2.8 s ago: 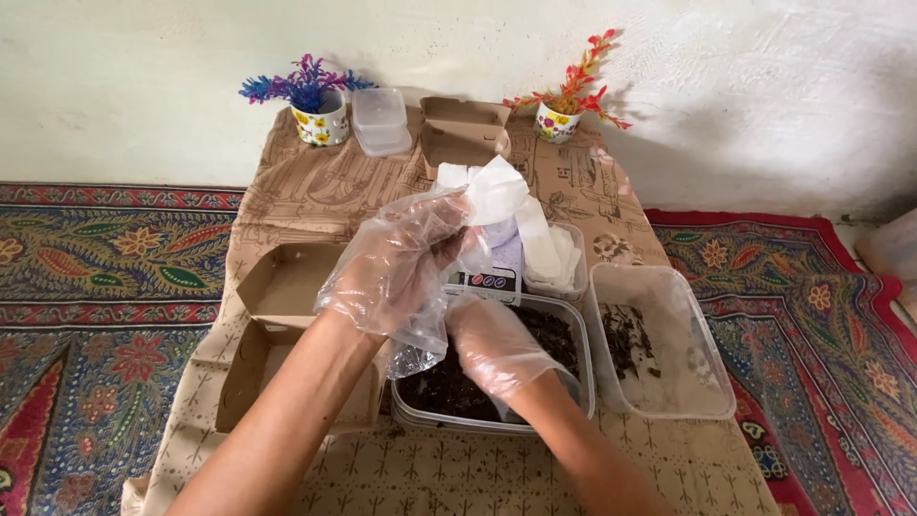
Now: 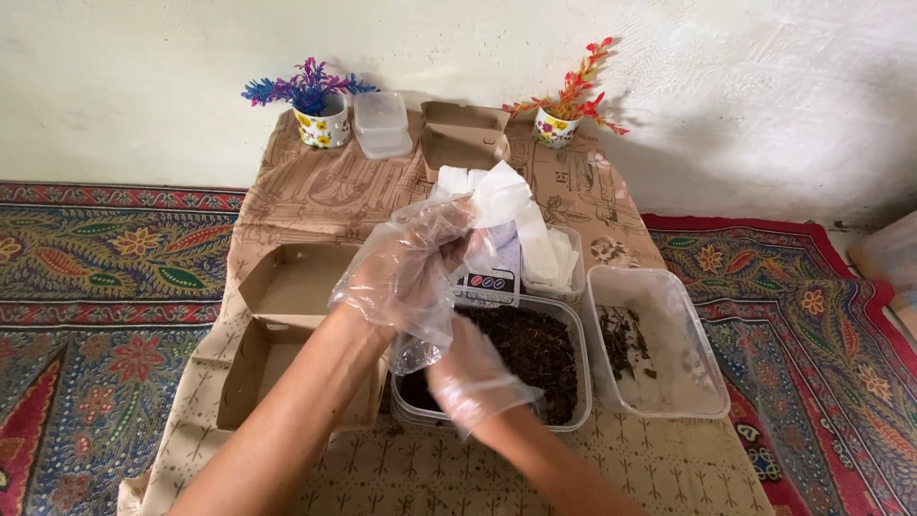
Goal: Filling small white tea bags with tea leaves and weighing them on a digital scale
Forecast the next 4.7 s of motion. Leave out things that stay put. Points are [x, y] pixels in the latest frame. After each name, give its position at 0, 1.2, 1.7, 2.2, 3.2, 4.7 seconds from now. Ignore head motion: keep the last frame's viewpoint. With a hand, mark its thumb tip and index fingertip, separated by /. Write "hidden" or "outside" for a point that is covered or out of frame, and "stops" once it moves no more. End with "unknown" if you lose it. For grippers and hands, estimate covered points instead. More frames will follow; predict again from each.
white tea bag: [497, 195] [491, 307] stops
left hand: [455, 216]/[461, 207] [440, 313]/[469, 312] [432, 323]/[465, 312] [440, 365]/[462, 310] [446, 323]/[458, 312] [446, 323]/[467, 314]
right hand: [439, 332]/[409, 333] [517, 311]/[514, 300] [521, 313]/[515, 308] [547, 309]/[519, 307] [534, 323]/[516, 294] [527, 318]/[515, 305]

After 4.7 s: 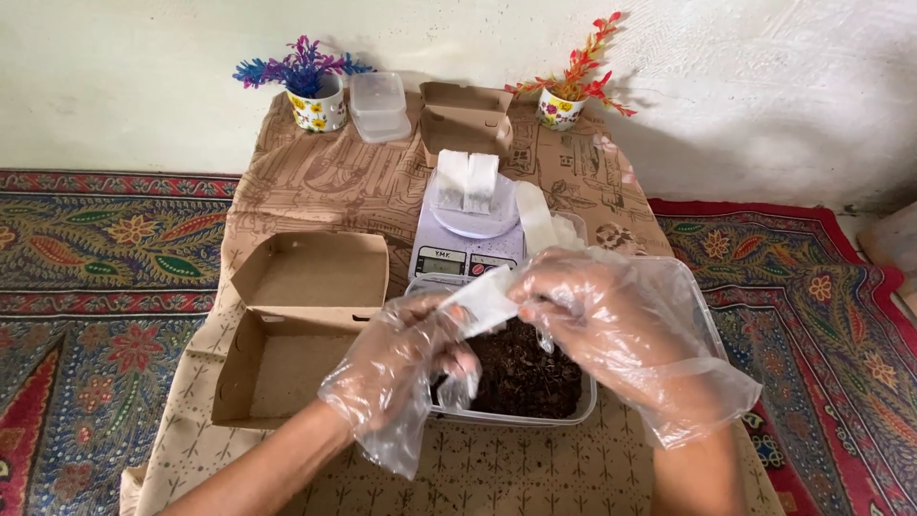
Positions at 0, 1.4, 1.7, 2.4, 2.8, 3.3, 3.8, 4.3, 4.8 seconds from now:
white tea bag: [481, 301] [426, 271] [425, 271] [474, 297] [482, 308] [487, 315] [466, 301] [482, 293] [483, 328]
left hand: [441, 317]/[463, 307] [386, 293]/[413, 283] [385, 281]/[408, 278] [435, 313]/[444, 284] [453, 320]/[459, 316] [456, 332]/[453, 309] [450, 330]/[444, 312] [455, 325]/[457, 316] [462, 331]/[467, 317]
right hand: [524, 313]/[511, 299] [422, 344]/[424, 311] [424, 329]/[420, 347] [512, 301]/[508, 286] [521, 295]/[515, 300] [544, 302]/[522, 301] [528, 321]/[515, 296] [497, 312]/[524, 320] [487, 345]/[488, 304]

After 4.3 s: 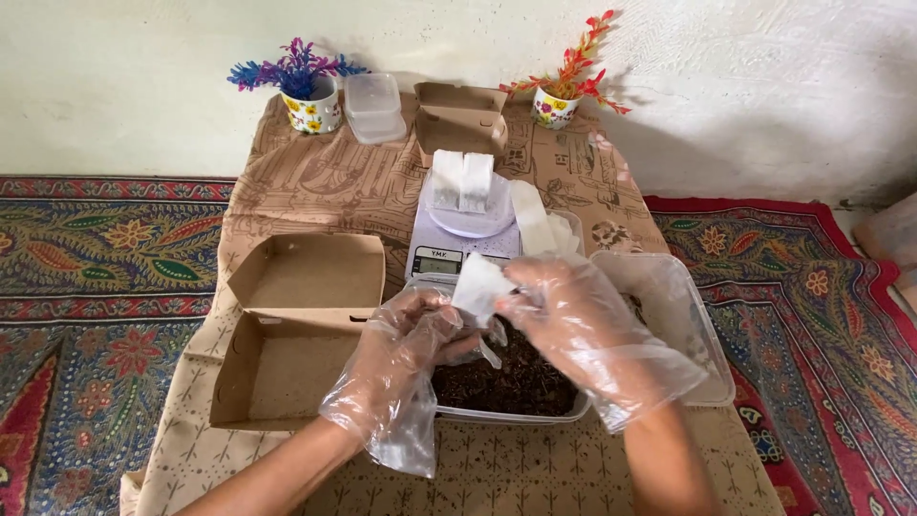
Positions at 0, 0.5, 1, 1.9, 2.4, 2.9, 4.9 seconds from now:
white tea bag: [480, 290] [481, 324] [470, 314] [494, 298] [491, 292] [460, 277] [454, 279]
left hand: [454, 322]/[455, 312] [460, 327]/[465, 314] [446, 310]/[453, 303] [452, 303]/[454, 281] [471, 319]/[457, 272] [450, 303]/[452, 296] [432, 302]/[433, 292]
right hand: [495, 308]/[522, 316] [486, 341]/[486, 300] [504, 334]/[474, 313] [485, 294]/[489, 280] [488, 295]/[495, 282] [486, 323]/[479, 291] [481, 291]/[479, 256]

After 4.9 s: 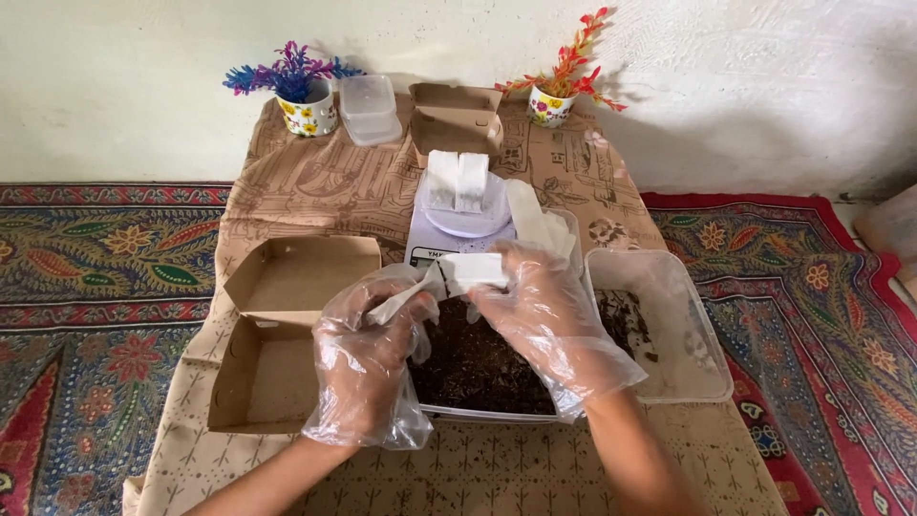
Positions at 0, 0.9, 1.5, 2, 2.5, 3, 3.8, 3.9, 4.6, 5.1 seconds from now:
white tea bag: [447, 278] [447, 291] [445, 289] [443, 285] [427, 292] [450, 276] [456, 291] [452, 291] [480, 290] [499, 315]
left hand: [424, 302]/[425, 292] [432, 318]/[436, 310] [432, 310]/[430, 306] [438, 306]/[429, 303] [437, 315]/[428, 274] [427, 308]/[423, 273] [414, 319]/[432, 307] [404, 302]/[424, 309] [472, 345]/[457, 282] [465, 357]/[437, 258]
right hand: [474, 290]/[472, 255] [468, 288]/[464, 275] [466, 290]/[466, 276] [465, 295]/[469, 280] [460, 305]/[437, 279] [449, 293]/[442, 265] [468, 290]/[468, 250] [457, 297]/[461, 270] [498, 299]/[502, 248] [497, 301]/[493, 287]

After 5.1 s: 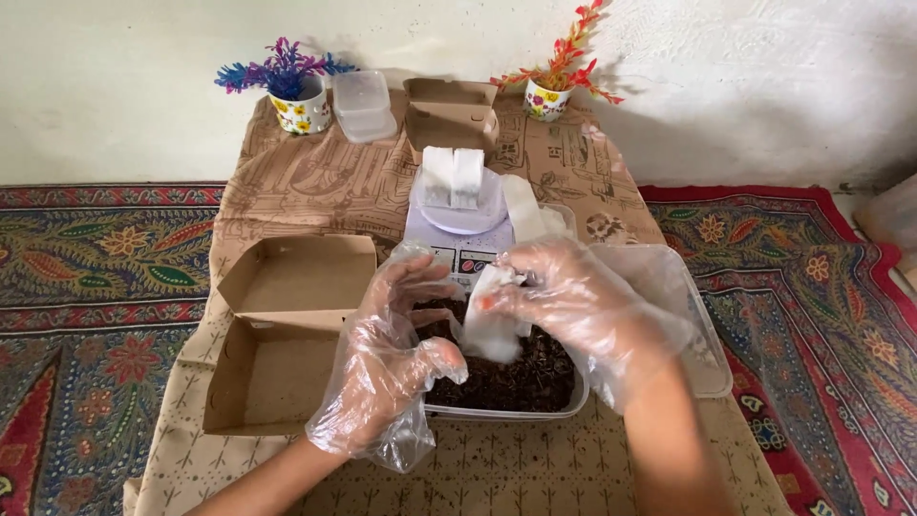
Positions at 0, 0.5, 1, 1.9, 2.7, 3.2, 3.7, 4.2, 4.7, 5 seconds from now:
white tea bag: [494, 314] [471, 308] [468, 301] [493, 166] [463, 158] [462, 156] stops
white tea bag: [438, 176] [438, 176] [438, 176] [438, 176] [438, 176] [439, 170] [448, 189] [485, 215] [472, 220] [476, 224]
left hand: [458, 357]/[430, 257] [447, 331]/[471, 306] [438, 324]/[441, 308] [474, 338]/[470, 314] [460, 334]/[460, 309] [460, 341]/[460, 311] [424, 256]/[394, 199] [490, 207]/[477, 208] [459, 199]/[457, 193] [447, 201]/[451, 197]
right hand: [491, 300]/[488, 286] [469, 332]/[468, 285] [476, 322]/[471, 276] [511, 174]/[495, 137] [487, 151]/[471, 148] [440, 153]/[432, 148] [458, 180]/[459, 174] [489, 204]/[518, 185] [486, 204]/[490, 194] [486, 201]/[485, 192]

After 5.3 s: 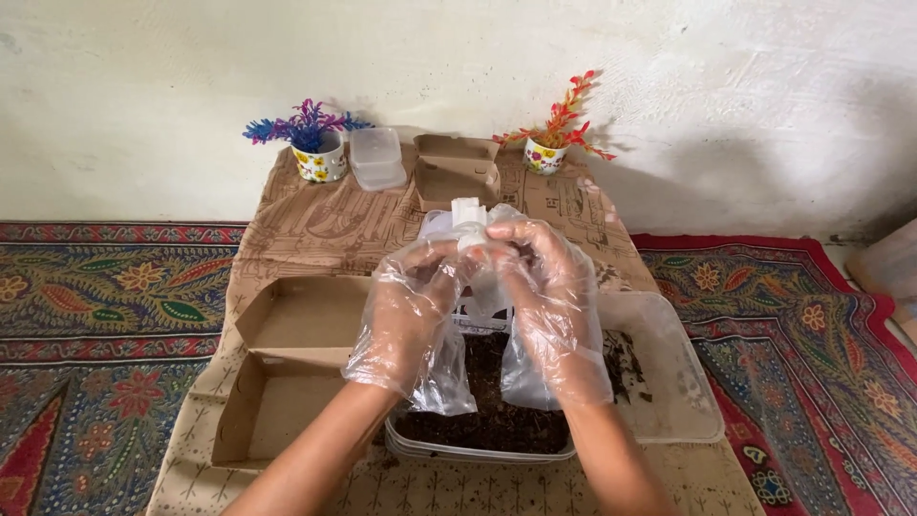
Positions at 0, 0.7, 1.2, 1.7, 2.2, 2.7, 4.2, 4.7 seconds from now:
white tea bag: [483, 268] [486, 276] [488, 270] [487, 281] [492, 284] [485, 292] hidden hidden
left hand: [445, 252]/[456, 248] [479, 244]/[476, 249] [488, 268]/[486, 240] [483, 250]/[477, 260] [491, 269]/[497, 256] [477, 262]/[488, 264] [352, 212]/[349, 198] [350, 209]/[354, 200]
right hand: [493, 248]/[487, 231] [497, 253]/[497, 243] [497, 255]/[503, 247] [489, 270]/[487, 253] [505, 268]/[499, 247] [493, 275]/[491, 269] [371, 329]/[361, 320] [398, 320]/[388, 319]

